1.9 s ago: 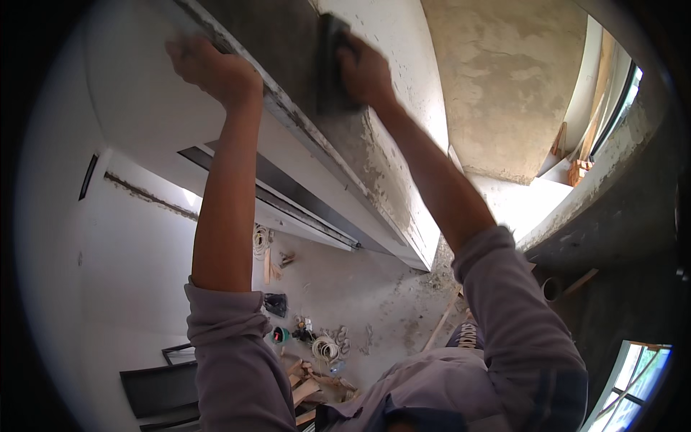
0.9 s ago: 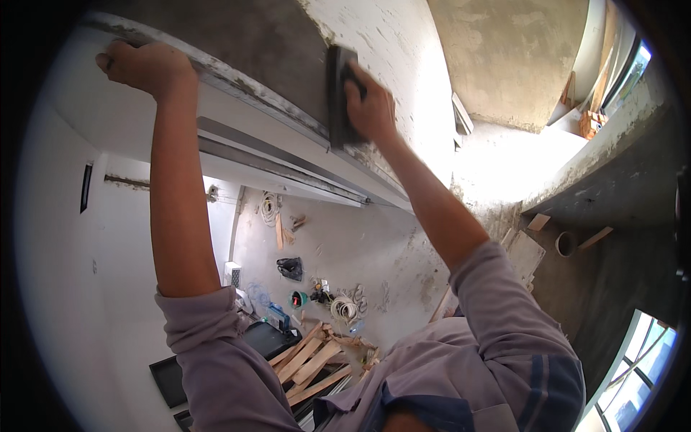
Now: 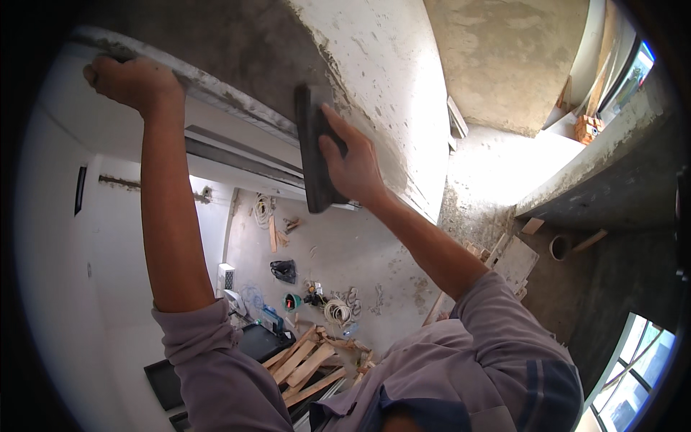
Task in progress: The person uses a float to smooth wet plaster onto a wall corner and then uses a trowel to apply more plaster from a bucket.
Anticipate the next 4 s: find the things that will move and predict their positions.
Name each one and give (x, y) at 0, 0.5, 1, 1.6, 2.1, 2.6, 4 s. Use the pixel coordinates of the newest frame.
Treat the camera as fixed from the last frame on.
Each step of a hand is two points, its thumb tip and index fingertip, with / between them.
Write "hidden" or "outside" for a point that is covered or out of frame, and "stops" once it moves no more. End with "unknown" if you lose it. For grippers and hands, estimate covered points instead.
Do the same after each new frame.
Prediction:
dark rectangular plastering float: (316, 149) (369, 157) (360, 148) (354, 143) (295, 121) (316, 100) (293, 111)
left hand: (128, 57)/(127, 52) (120, 52)/(111, 45) unknown
right hand: (331, 124)/(332, 94) (375, 144)/(378, 126) (364, 145)/(368, 124) (352, 132)/(356, 107) (321, 107)/(320, 79) (325, 96)/(324, 66) (307, 97)/(292, 66)

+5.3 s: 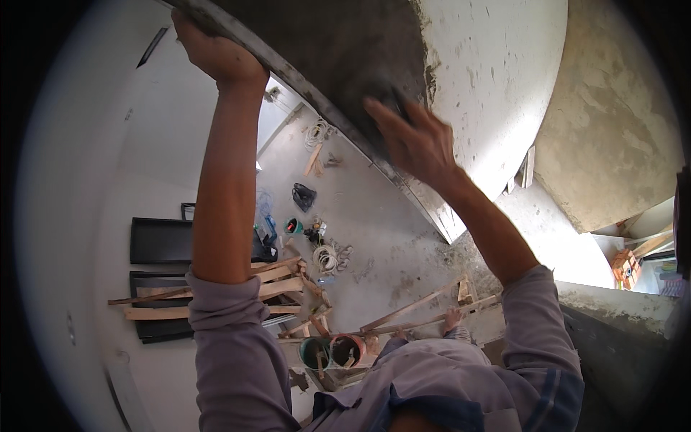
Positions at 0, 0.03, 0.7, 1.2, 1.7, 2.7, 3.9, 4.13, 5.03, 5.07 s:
dark rectangular plastering float: (383, 117) (377, 99) (396, 150) (300, 74) (354, 87) (307, 54) (406, 134) (362, 2) hidden hidden
left hand: (187, 9)/outside (185, 11)/outside (163, 33)/outside (157, 36)/outside (155, 43)/outside (155, 49)/outside (169, 15)/outside (171, 27)/outside (194, 33)/(209, 10) (195, 30)/(209, 9)
right hand: (384, 122)/(370, 102) (374, 108)/(357, 86) (404, 166)/(388, 151) (319, 56)/(289, 29) (362, 104)/(335, 83) (325, 9)/outside (419, 130)/(427, 106) (374, 8)/outside unknown

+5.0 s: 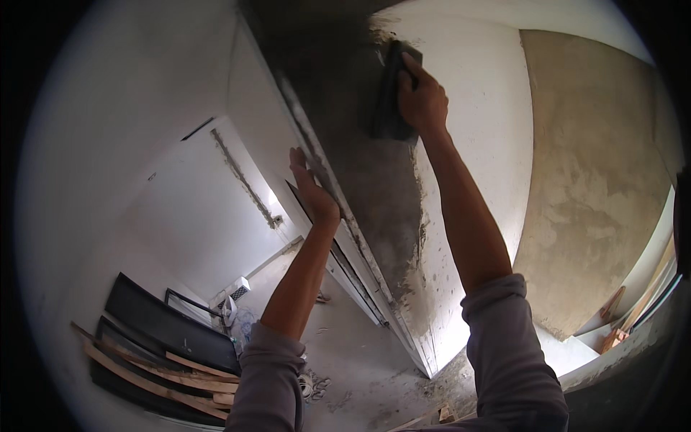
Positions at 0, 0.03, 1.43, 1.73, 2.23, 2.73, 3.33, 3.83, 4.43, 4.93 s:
dark rectangular plastering float: (395, 91) (390, 92) (327, 179) (350, 117) (452, 372) (394, 228) (391, 240) (415, 415) outside outside
left hand: (287, 169)/(292, 151) (290, 167)/(292, 150) (318, 247)/(334, 228) (353, 277)/(343, 243) (367, 172)/(374, 126) (382, 417)/(383, 404) outside outside outside outside
right hand: (385, 86)/(384, 69) (389, 82)/(389, 66) (325, 182)/(306, 156) (348, 101)/(352, 76) (465, 363)/(472, 354) (399, 230)/(408, 207) (401, 243)/(407, 220) (410, 402)/(408, 397) outside outside

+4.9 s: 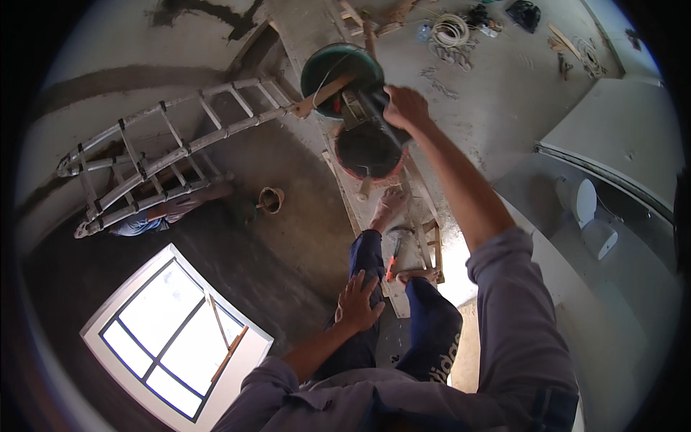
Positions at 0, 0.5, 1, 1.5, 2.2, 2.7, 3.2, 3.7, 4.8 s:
dark rectangular plastering float: (382, 114) (362, 77) (362, 77) (362, 77) (362, 77) hidden hidden hidden hidden
pointed steel trowel with wooden handle: (367, 176) (367, 176) (365, 173) (408, 147) (410, 163) (433, 231) (417, 250) (431, 242) hidden
left hand: (381, 305)/(375, 278) (376, 300)/(370, 274) (380, 302)/(375, 277) (378, 303)/(374, 279) (372, 301)/(371, 277) (357, 295)/(359, 271) (359, 285)/(364, 263) (363, 285)/(366, 262) unknown
right hand: (390, 102)/(389, 92) (372, 156)/(381, 157) (361, 197)/(360, 198) (404, 183)/(393, 190) (407, 175)/(405, 179) (417, 244)/(418, 244) (391, 269)/(404, 265) (427, 251)/(417, 249) outside

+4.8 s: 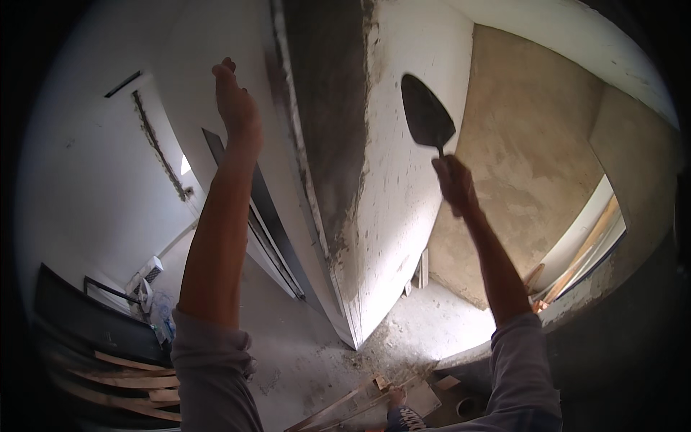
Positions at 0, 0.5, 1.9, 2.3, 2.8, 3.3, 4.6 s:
pointed steel trowel with wooden handle: (429, 117) (402, 31) (398, 27) (394, 19) (386, 15) (386, 2) (380, 36)
left hand: (215, 67)/(231, 60) (218, 54)/(236, 51) (225, 49)/(239, 51) (218, 55)/(236, 53) (219, 53)/(243, 49) stops
right hand: (436, 161)/(442, 169) (409, 77)/(409, 76) (400, 72)/(401, 76) (417, 62)/(417, 60) (425, 50)/(420, 45) (427, 35)/(422, 31) (419, 65)/(415, 60)

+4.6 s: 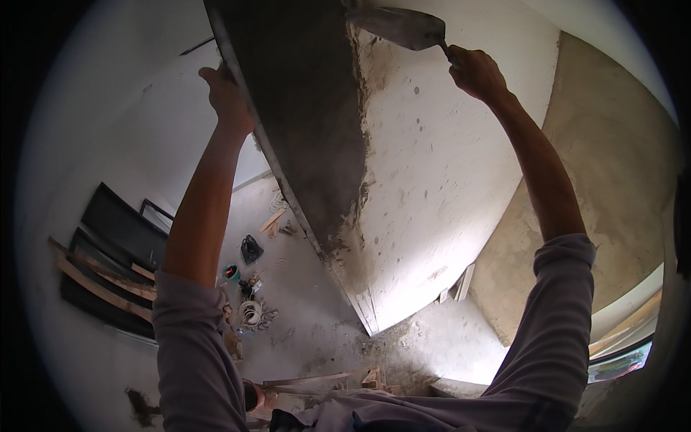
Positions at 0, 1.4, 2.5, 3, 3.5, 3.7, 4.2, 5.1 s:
pointed steel trowel with wooden handle: (406, 29) (398, 127) (387, 202) (376, 225) (378, 233) (388, 168) (392, 140) (395, 143)
left hand: (199, 73)/(239, 54) (197, 61)/(230, 62) (194, 60)/(226, 62) (202, 71)/(231, 69) (196, 64)/(220, 67) (194, 60)/(217, 61) (195, 68)/(218, 61) (194, 68)/(218, 61)
right hand: (455, 67)/(451, 59) (439, 147)/(439, 146) (412, 218)/(412, 217) (412, 230)/(412, 229) (413, 234)/(413, 234) (416, 203)/(416, 199) (415, 174)/(426, 172) (426, 170)/(433, 169)

